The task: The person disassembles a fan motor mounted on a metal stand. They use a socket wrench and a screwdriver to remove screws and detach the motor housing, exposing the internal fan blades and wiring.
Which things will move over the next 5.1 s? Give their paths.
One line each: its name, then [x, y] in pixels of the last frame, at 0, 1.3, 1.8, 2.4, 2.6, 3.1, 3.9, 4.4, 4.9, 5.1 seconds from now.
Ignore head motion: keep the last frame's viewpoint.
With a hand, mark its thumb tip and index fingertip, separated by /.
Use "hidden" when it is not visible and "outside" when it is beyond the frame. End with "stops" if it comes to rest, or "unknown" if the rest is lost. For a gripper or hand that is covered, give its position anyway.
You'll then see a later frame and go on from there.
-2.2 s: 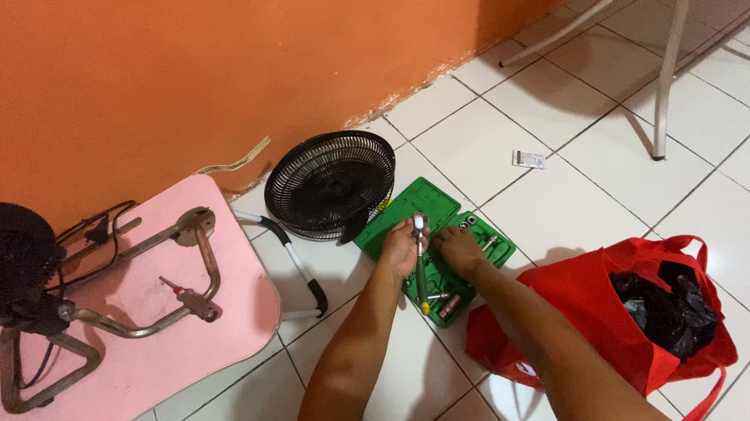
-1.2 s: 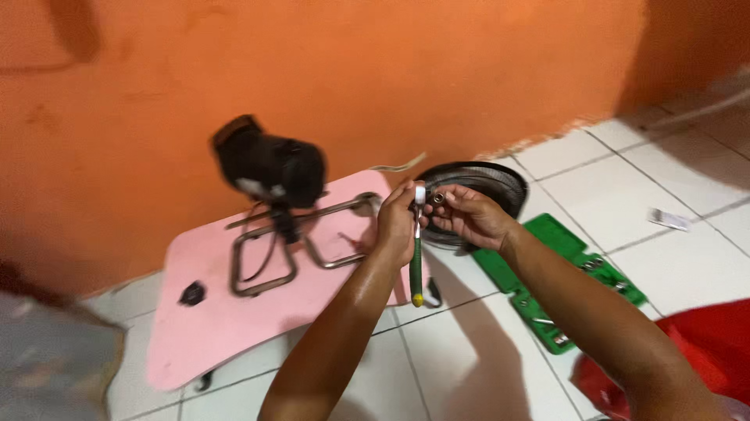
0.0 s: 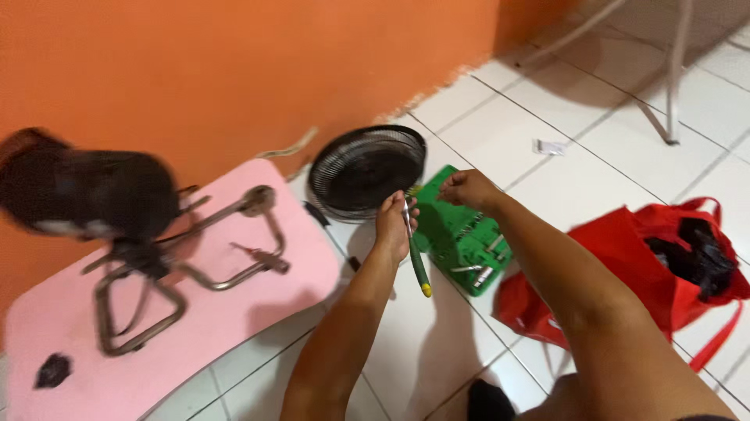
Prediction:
ratchet wrench with green and yellow handle: [415, 247] [411, 270] [399, 274] [304, 300] [239, 329] [130, 398] [129, 354] [149, 344] stops
small chrome socket: hidden hidden hidden [316, 209] [253, 226] [119, 287] [97, 288] [116, 275] [133, 263] [133, 265]
left hand: [400, 195]/[406, 193] [401, 215]/[408, 215] [391, 215]/[399, 211] [317, 223]/[296, 205] [248, 242]/[229, 233] [111, 297]/[102, 289] [84, 284]/[92, 286] [136, 270]/[139, 265] [134, 264]/[135, 262] [132, 266]/[129, 260]
right hand: [443, 195]/[444, 193] [462, 241]/[452, 233] [453, 242]/[445, 232] [330, 201]/[314, 199] [259, 220]/[245, 217] [131, 273]/[122, 278] [155, 253]/[146, 238] [159, 247]/[156, 238] [158, 252]/[156, 240] [157, 254]/[151, 240]

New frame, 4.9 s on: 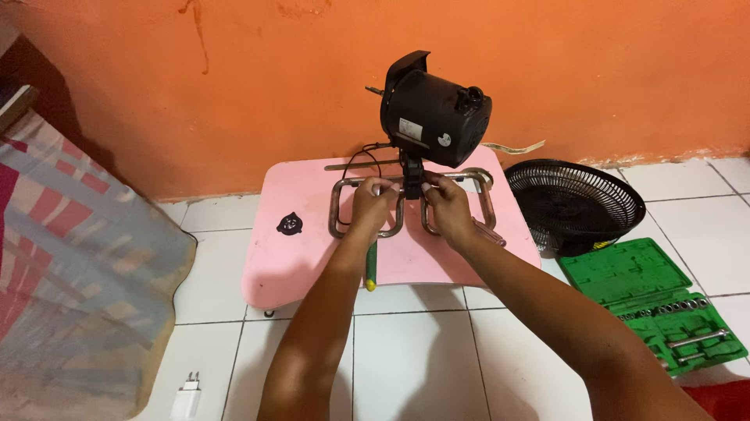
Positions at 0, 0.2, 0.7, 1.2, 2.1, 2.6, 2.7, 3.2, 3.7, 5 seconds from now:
red-handled screwdriver: [485, 230] [485, 230] [485, 230] [485, 230] [485, 230] [485, 230] [485, 230] [485, 230] hidden [471, 193]
left hand: [398, 188]/[392, 187] [398, 188]/[392, 184] [397, 186]/[392, 187] [376, 185]/[389, 185] [385, 182]/[388, 184] [381, 186]/[386, 184] [384, 183]/[387, 184] [369, 190]/[380, 190] [372, 194]/[377, 188] [396, 193]/[394, 189]
right hand: [426, 186]/[421, 177] [425, 187]/[421, 176] [433, 193]/[431, 186] [422, 198]/[424, 182] [414, 199]/[421, 188] [414, 199]/[424, 187] [414, 198]/[421, 185] [413, 201]/[421, 187] [413, 205]/[419, 189] [482, 194]/[476, 190]

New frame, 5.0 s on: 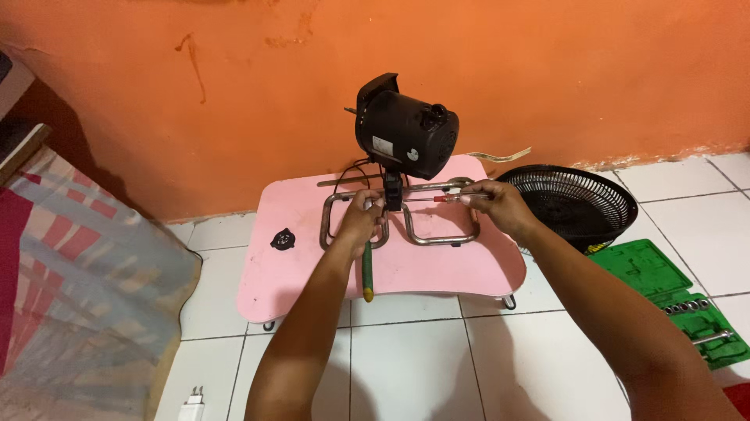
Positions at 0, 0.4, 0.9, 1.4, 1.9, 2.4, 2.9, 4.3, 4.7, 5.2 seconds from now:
right hand: [464, 199]/[459, 196] [465, 199]/[460, 196] [465, 195]/[466, 190] [462, 194]/[464, 194] [461, 194]/[466, 191] [461, 197]/[467, 199] [466, 190]/[470, 196] [452, 201]/[452, 188] [449, 203]/[450, 197] [436, 205]/[452, 199]

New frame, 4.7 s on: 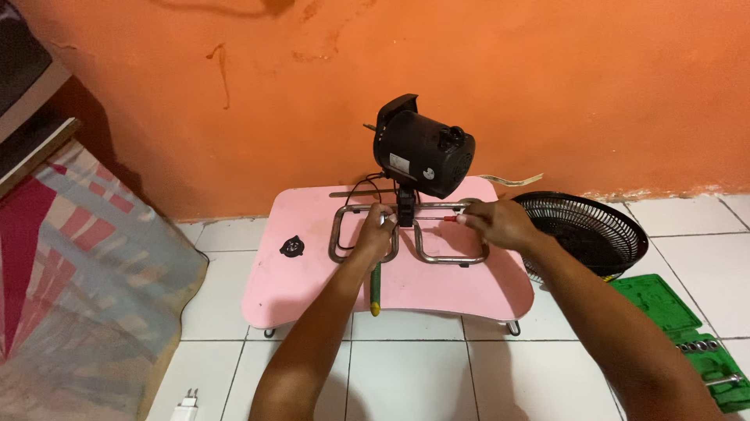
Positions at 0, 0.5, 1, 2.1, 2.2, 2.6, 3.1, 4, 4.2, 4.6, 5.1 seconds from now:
ratchet wrench with green and yellow handle: [376, 270] [375, 272] [375, 269] [377, 272] [377, 271] [378, 279] [376, 267] [393, 260] [389, 255] [316, 241] [315, 236]
small chrome socket: [393, 218] [392, 217] [391, 216] [393, 218] [393, 217] [394, 225] [387, 225] [373, 225] [368, 217] [317, 208] [326, 231]
red-handled screwdriver: [456, 219] [456, 219] [455, 217] [450, 217] [450, 216] [453, 232] [460, 231] [401, 254] [400, 247] [391, 240] [407, 237]
left hand: [396, 216]/[394, 215] [394, 218]/[392, 216] [395, 214]/[393, 214] [395, 218]/[393, 217] [396, 219]/[394, 216] [401, 216]/[397, 213] [380, 215]/[383, 214] [368, 222]/[373, 224] [391, 241]/[394, 238] [320, 231]/[318, 231] [322, 252]/[317, 233]
right hand: [461, 221]/[462, 214] [449, 221]/[464, 217] [453, 222]/[461, 215] [441, 217]/[460, 221] [442, 216]/[460, 222] [445, 225]/[455, 225] [461, 246]/[470, 241] [398, 269]/[396, 268] [386, 259]/[391, 266] [382, 253]/[388, 250] [405, 249]/[409, 240]

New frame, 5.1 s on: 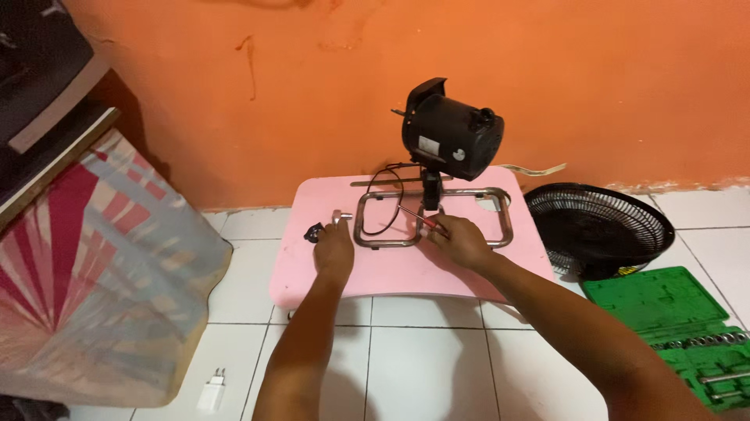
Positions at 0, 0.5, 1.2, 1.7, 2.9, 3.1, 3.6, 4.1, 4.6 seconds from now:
ratchet wrench with green and yellow handle: [336, 221] [339, 250] stops
red-handled screwdriver: [427, 222] [518, 157] [502, 161] [511, 144] [503, 163] [506, 164] [517, 179] [514, 133] [510, 134]
left hand: [341, 237]/[337, 218] [417, 190]/[397, 166] [458, 166]/[420, 137] [437, 156]/[417, 142] [446, 157]/[412, 143] [465, 167]/[407, 138] [468, 169]/[408, 140] [410, 156]/[407, 156] [485, 147]/[480, 122]
right hand: [424, 234]/[428, 226] [497, 164]/[504, 160] [488, 171]/[489, 156] [495, 148]/[500, 134] [493, 173]/[503, 169] [508, 179]/[512, 167] [529, 198]/[536, 184] [502, 151]/[503, 140] [494, 148]/[486, 140]

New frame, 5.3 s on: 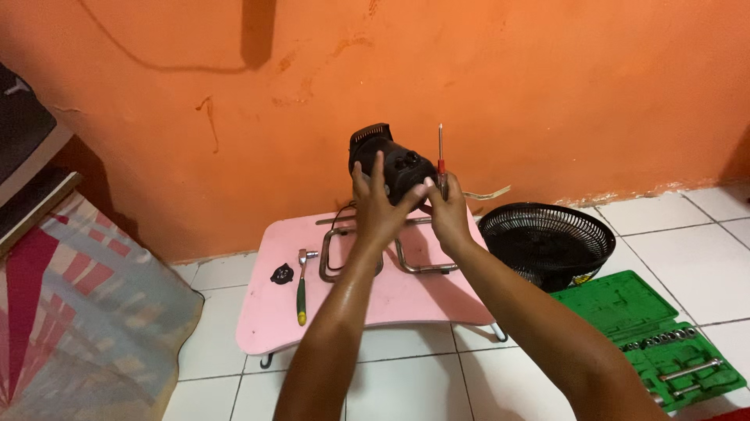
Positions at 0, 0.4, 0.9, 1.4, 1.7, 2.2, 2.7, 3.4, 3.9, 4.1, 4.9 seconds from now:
red-handled screwdriver: [442, 165] [442, 169] [444, 173] [452, 195] [457, 201] [457, 197] [457, 195] [462, 191] [459, 190] [456, 191] [463, 189]
right hand: [428, 178]/[427, 174] [428, 183]/[427, 179] [431, 189]/[431, 184] [464, 209]/[465, 197] [471, 212]/[470, 201] [466, 204]/[471, 200] [465, 208]/[470, 200] [475, 206]/[481, 191] [474, 202]/[490, 190] [478, 195]/[487, 191] [485, 188]/[495, 186]

